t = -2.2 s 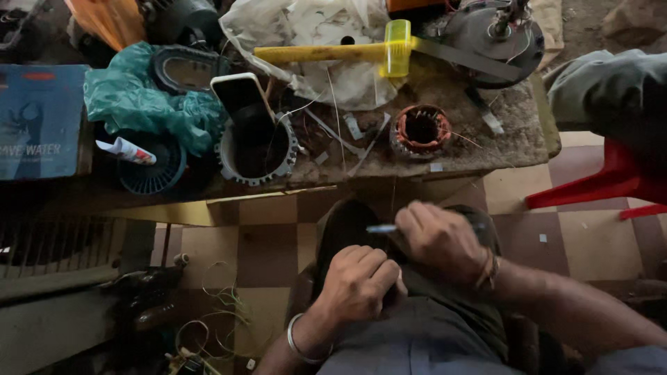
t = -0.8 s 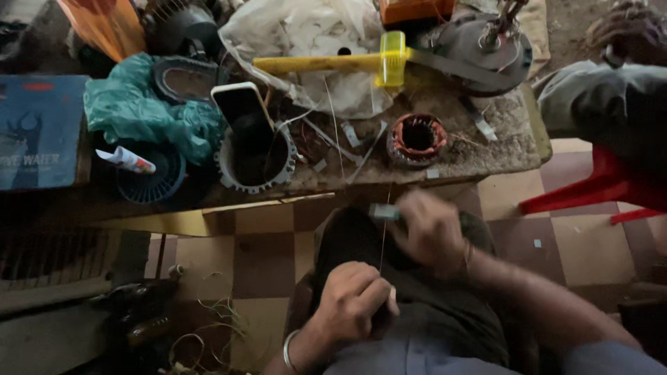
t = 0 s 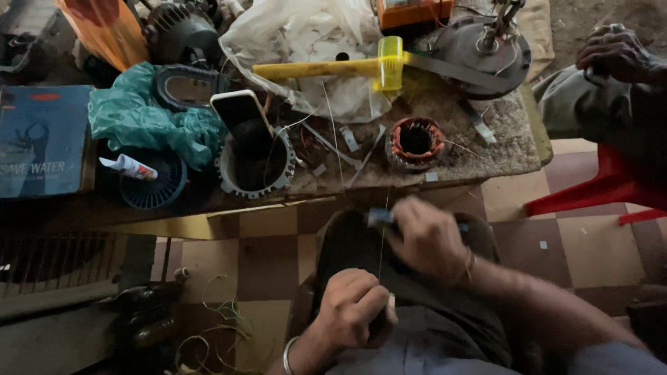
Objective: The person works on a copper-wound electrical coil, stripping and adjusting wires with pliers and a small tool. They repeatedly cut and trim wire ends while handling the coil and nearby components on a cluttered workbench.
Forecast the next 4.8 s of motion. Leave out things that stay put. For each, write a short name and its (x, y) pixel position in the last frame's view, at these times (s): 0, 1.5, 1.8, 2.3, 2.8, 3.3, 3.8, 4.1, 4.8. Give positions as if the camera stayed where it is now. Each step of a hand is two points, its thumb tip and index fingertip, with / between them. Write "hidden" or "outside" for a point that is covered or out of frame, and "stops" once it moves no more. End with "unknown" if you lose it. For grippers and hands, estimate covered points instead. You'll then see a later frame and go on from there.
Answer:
small blue-handled scissors: (396, 219) (398, 269) (392, 245) (390, 279) (402, 258) (400, 213) (402, 217) (402, 245) (404, 197)
thin copper lead wire: (382, 237) (385, 217) (385, 219) (382, 225) (386, 222) (391, 241) (386, 245) (390, 216) (386, 233)
left hand: (393, 307)/(381, 302) (383, 306)/(379, 308) (383, 309)/(377, 311) (382, 310)/(375, 312) (387, 314)/(378, 313) (400, 320)/(380, 319) (394, 319)/(375, 319) (393, 322)/(373, 320) (392, 325)/(379, 319)
right hand: (382, 227)/(398, 218) (366, 252)/(378, 250) (374, 231)/(381, 232) (378, 263)/(379, 255) (394, 257)/(404, 257) (393, 226)/(407, 216) (406, 217)/(407, 214) (400, 239)/(407, 236) (400, 198)/(407, 197)

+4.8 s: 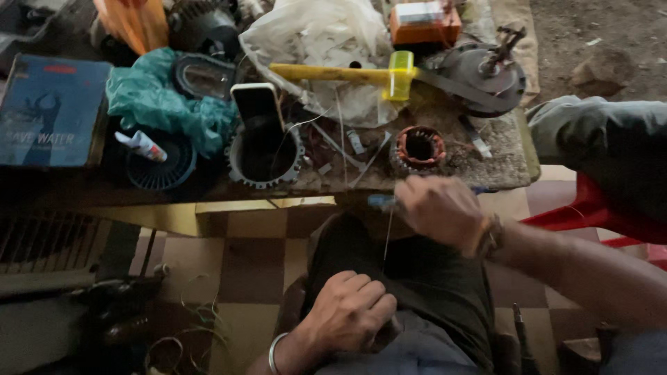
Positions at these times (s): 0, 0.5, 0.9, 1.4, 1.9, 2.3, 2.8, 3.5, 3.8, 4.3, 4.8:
small blue-handled scissors: (406, 199) (409, 197) (417, 222) (413, 218) (409, 219) (422, 231) (409, 213) (421, 190) (407, 215) (407, 217) (405, 230)
thin copper lead wire: (389, 231) (392, 234) (387, 224) (377, 216) (390, 235) (398, 222) (393, 231) (398, 227) (393, 231) (393, 233) (392, 225)
left hand: (389, 318)/(377, 312) (388, 320)/(376, 316) (379, 312)/(370, 312) (363, 274)/(355, 271) (370, 235)/(384, 239) (410, 286)/(406, 280) (414, 284)/(405, 284) (411, 293)/(414, 285) (411, 291)/(407, 287) (411, 297)/(406, 291) (410, 296)/(405, 293)
right hand: (402, 200)/(410, 199) (404, 198)/(411, 199) (414, 234)/(419, 221) (391, 207)/(384, 212) (393, 207)/(384, 215) (403, 236)/(413, 228) (391, 221)/(407, 211) (394, 202)/(414, 199) (390, 227)/(407, 219) (395, 223)/(410, 216) (393, 232)/(411, 225)

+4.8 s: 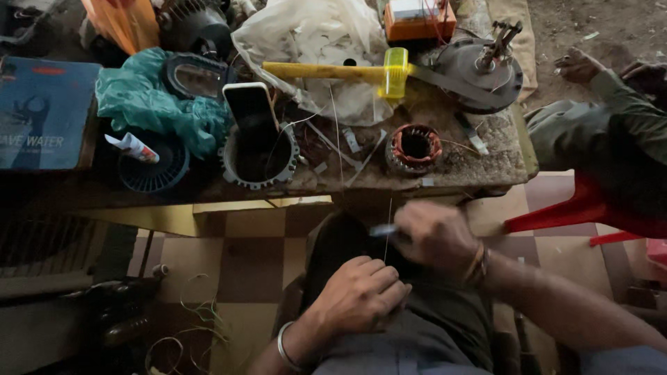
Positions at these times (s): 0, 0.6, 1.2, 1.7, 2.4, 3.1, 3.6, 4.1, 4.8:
small blue-handled scissors: (401, 229) (405, 212) (433, 202) (418, 209) (429, 204) (405, 219) (414, 205) (407, 228) (411, 197)
thin copper lead wire: (388, 224) (391, 235) (385, 231) (380, 219) (395, 207) (394, 217) (394, 227) (395, 220) (396, 231)
left hand: (407, 295)/(402, 292) (407, 297)/(409, 291) (405, 298)/(394, 297) (374, 261)/(359, 238) (414, 274)/(405, 270) (404, 285)/(394, 285) (406, 299)/(393, 297) (407, 299)/(392, 297) (406, 305)/(394, 301)
right hand: (389, 231)/(407, 223) (392, 216)/(408, 209) (413, 208)/(425, 198) (402, 199)/(395, 202) (403, 218)/(411, 208) (400, 221)/(412, 218) (402, 217)/(413, 211) (406, 225)/(410, 224) (409, 205)/(411, 203)

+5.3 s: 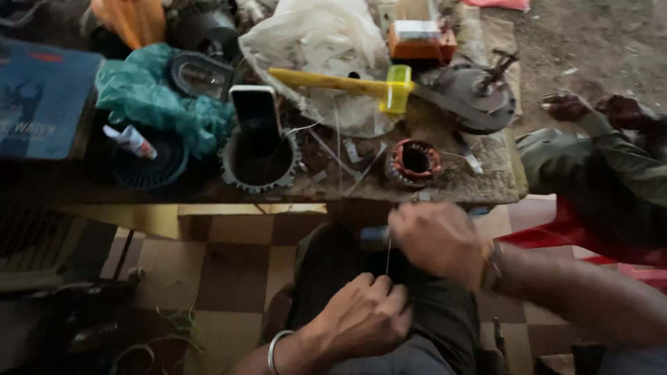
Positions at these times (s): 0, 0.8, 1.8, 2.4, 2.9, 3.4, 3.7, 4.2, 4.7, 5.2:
small blue-handled scissors: (406, 226) (413, 199) (412, 221) (434, 221) (423, 214) (414, 241) (423, 208) (414, 230) (413, 251) (416, 246)
thin copper lead wire: (388, 250) (396, 247) (358, 232) (395, 223) (395, 233) (395, 225) (394, 240) (395, 244) (395, 222) (393, 229)
left hand: (398, 318)/(383, 317) (410, 334)/(395, 328) (363, 244)/(336, 217) (415, 288)/(403, 283) (406, 296)/(394, 291) (398, 314)/(387, 308) (399, 318)/(388, 308) stops
right hand: (406, 225)/(406, 223) (403, 206)/(406, 206) (396, 215)/(384, 215) (409, 223)/(409, 223) (399, 222)/(412, 216) (410, 236)/(413, 235) (414, 213)/(420, 214) (408, 233)/(410, 228) (405, 253)/(409, 247) (396, 255)/(410, 243)

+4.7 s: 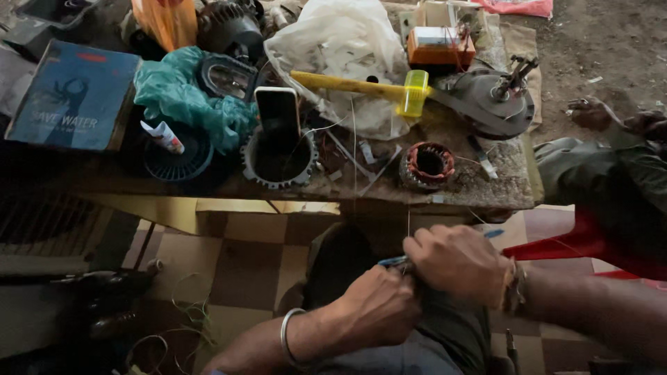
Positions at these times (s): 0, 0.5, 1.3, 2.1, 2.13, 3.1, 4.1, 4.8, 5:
small blue-handled scissors: (425, 252) (428, 247) (414, 243) (464, 353) (465, 352) (460, 333) (457, 328) (458, 331) (461, 333)
thin copper lead wire: (409, 224) (406, 230) (405, 240) (407, 224) (407, 224) (423, 220) hidden hidden (428, 199)
left hand: (407, 315)/(395, 307) (407, 318)/(396, 308) (407, 333)/(401, 324) (284, 139)/(284, 126) (269, 148)/(268, 135) (439, 191)/(455, 120) (446, 194)/(399, 149) (439, 173)/(437, 165) (421, 229)/(424, 222)
right hand: (417, 253)/(421, 248) (408, 255)/(423, 244) (406, 246)/(421, 241) (439, 345)/(460, 330) (440, 342)/(456, 328) (437, 335)/(447, 307) (434, 326)/(437, 304) (439, 339)/(447, 317) (446, 336)/(448, 319)

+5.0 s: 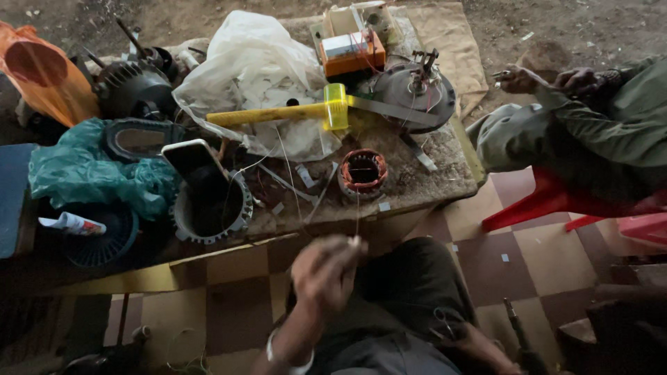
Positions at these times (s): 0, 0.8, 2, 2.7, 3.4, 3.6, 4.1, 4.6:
small blue-handled scissors: (445, 326) (384, 235) (362, 242) (367, 233) (363, 250) (365, 256) (365, 256) (367, 234)
thin copper lead wire: (357, 217) (351, 251) (347, 262) (350, 268) (348, 273) (348, 271) (349, 266) (351, 267)
left hand: (357, 249)/(356, 242) (316, 313)/(317, 297) (349, 318)/(348, 316) (351, 319)/(349, 317) (352, 321)/(349, 319) (348, 323)/(345, 320) (348, 324)/(347, 320) (352, 331)/(349, 325)
right hand: (430, 334)/(431, 314) (374, 239)/(375, 232) (343, 255)/(365, 245) (351, 248)/(368, 243) (348, 262)/(363, 253) (348, 263)/(366, 254) (350, 255)/(367, 245) (362, 248)/(373, 237)

